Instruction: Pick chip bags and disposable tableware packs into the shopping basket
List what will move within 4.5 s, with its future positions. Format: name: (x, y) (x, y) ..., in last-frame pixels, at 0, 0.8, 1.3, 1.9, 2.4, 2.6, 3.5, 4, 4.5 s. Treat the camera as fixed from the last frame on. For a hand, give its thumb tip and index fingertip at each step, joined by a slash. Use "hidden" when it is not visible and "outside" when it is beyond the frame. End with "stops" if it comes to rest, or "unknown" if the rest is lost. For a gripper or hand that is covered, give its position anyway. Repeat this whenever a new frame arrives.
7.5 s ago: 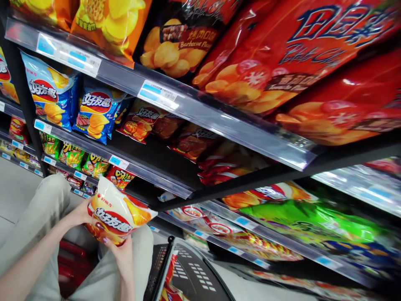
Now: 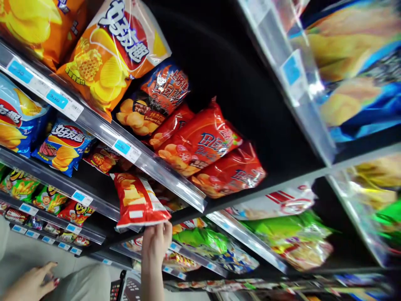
red and white chip bag: (139, 202) (47, 263) (47, 259) (42, 270) (41, 276) (41, 275) (57, 257) (28, 273) (50, 271)
left hand: (55, 278)/(62, 269) (37, 242)/(41, 234) (43, 257)/(42, 232) (46, 252)/(42, 235) (48, 250)/(46, 245) (47, 252)/(44, 240) (42, 260)/(43, 227) unknown
right hand: (162, 218)/(158, 215) outside/(72, 283) (66, 300)/(65, 288) (63, 294)/outside (65, 295)/outside (64, 297)/outside outside/(62, 283) outside outside

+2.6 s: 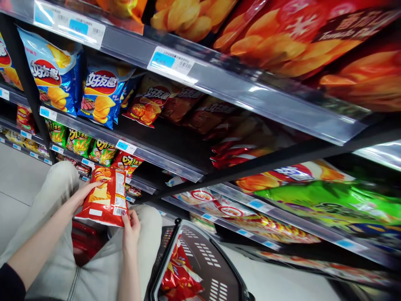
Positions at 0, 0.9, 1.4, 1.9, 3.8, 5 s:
red and white chip bag: (105, 196) (113, 188) (94, 189) (109, 192) (110, 197) (114, 188)
left hand: (105, 183)/(103, 179) (102, 185)/(99, 168) unknown
right hand: (123, 211)/(126, 220) (117, 214)/(121, 206) (80, 229)/(75, 215) (110, 224)/(116, 218) (125, 209)/(124, 205) (131, 212)/(133, 207)

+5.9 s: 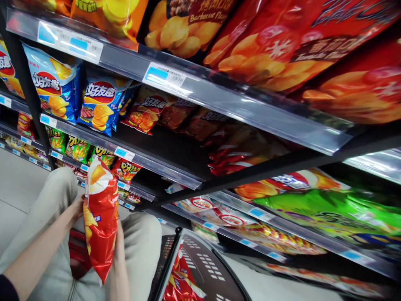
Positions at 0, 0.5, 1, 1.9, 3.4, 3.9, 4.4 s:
red and white chip bag: (112, 198) (112, 199) (111, 200) (108, 208) (116, 201) (109, 199) (101, 196)

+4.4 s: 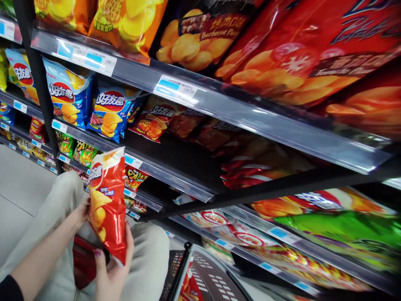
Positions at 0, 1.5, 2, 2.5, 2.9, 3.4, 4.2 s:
red and white chip bag: (108, 203) (119, 220) (118, 198) (116, 197) (122, 197) (122, 198) (116, 199)

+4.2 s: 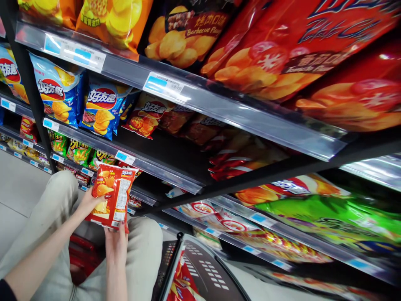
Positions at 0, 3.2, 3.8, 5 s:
red and white chip bag: (112, 196) hidden hidden (215, 296)
red and white chip bag: (146, 116) (141, 123) (153, 173) (118, 198)
left hand: (109, 198)/(103, 189) (100, 217)/(103, 207) (101, 187)/(111, 195) (107, 196)/(107, 188)
right hand: (123, 220)/(123, 217) (146, 133)/(147, 136) (165, 197)/(165, 202) (118, 211)/(121, 196)

